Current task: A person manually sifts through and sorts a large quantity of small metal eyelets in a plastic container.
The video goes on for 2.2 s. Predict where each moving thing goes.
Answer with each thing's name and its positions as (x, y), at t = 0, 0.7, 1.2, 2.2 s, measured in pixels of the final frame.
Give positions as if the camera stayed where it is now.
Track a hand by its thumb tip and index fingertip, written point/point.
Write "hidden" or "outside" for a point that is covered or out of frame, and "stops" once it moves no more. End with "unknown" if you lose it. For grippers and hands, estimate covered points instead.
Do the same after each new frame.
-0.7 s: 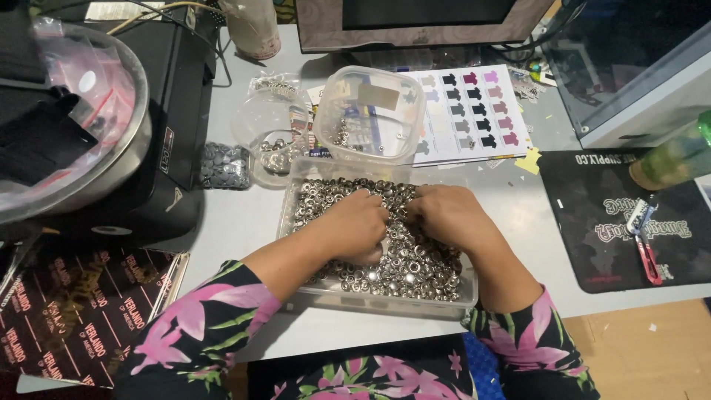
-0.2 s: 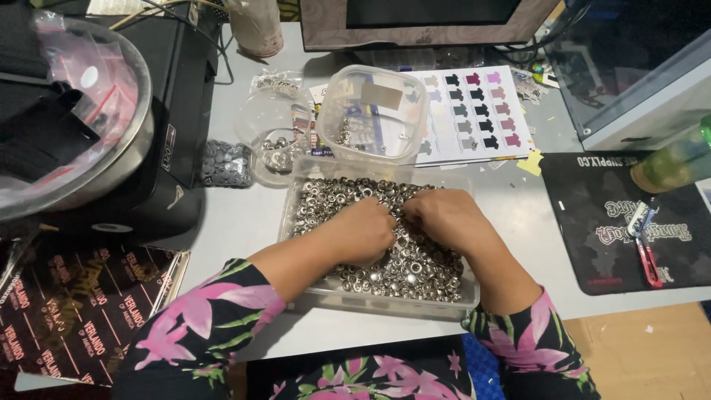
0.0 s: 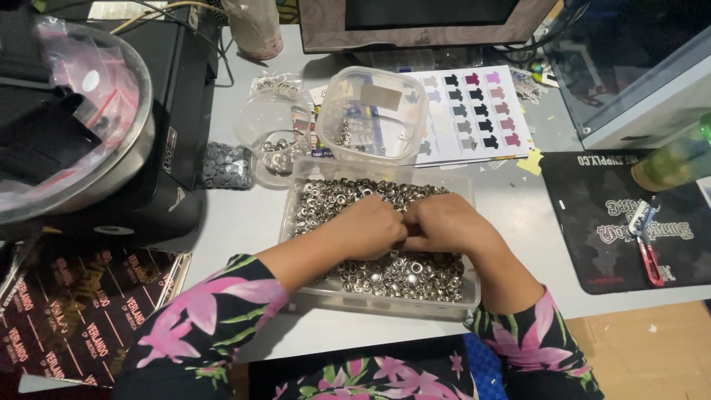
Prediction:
left hand: (385, 238)/(386, 238) (400, 238)/(406, 244) (402, 238)/(401, 241) (402, 237)/(397, 241)
right hand: (406, 243)/(414, 239) (426, 234)/(425, 228) (425, 233)/(424, 229) (419, 237)/(422, 230)

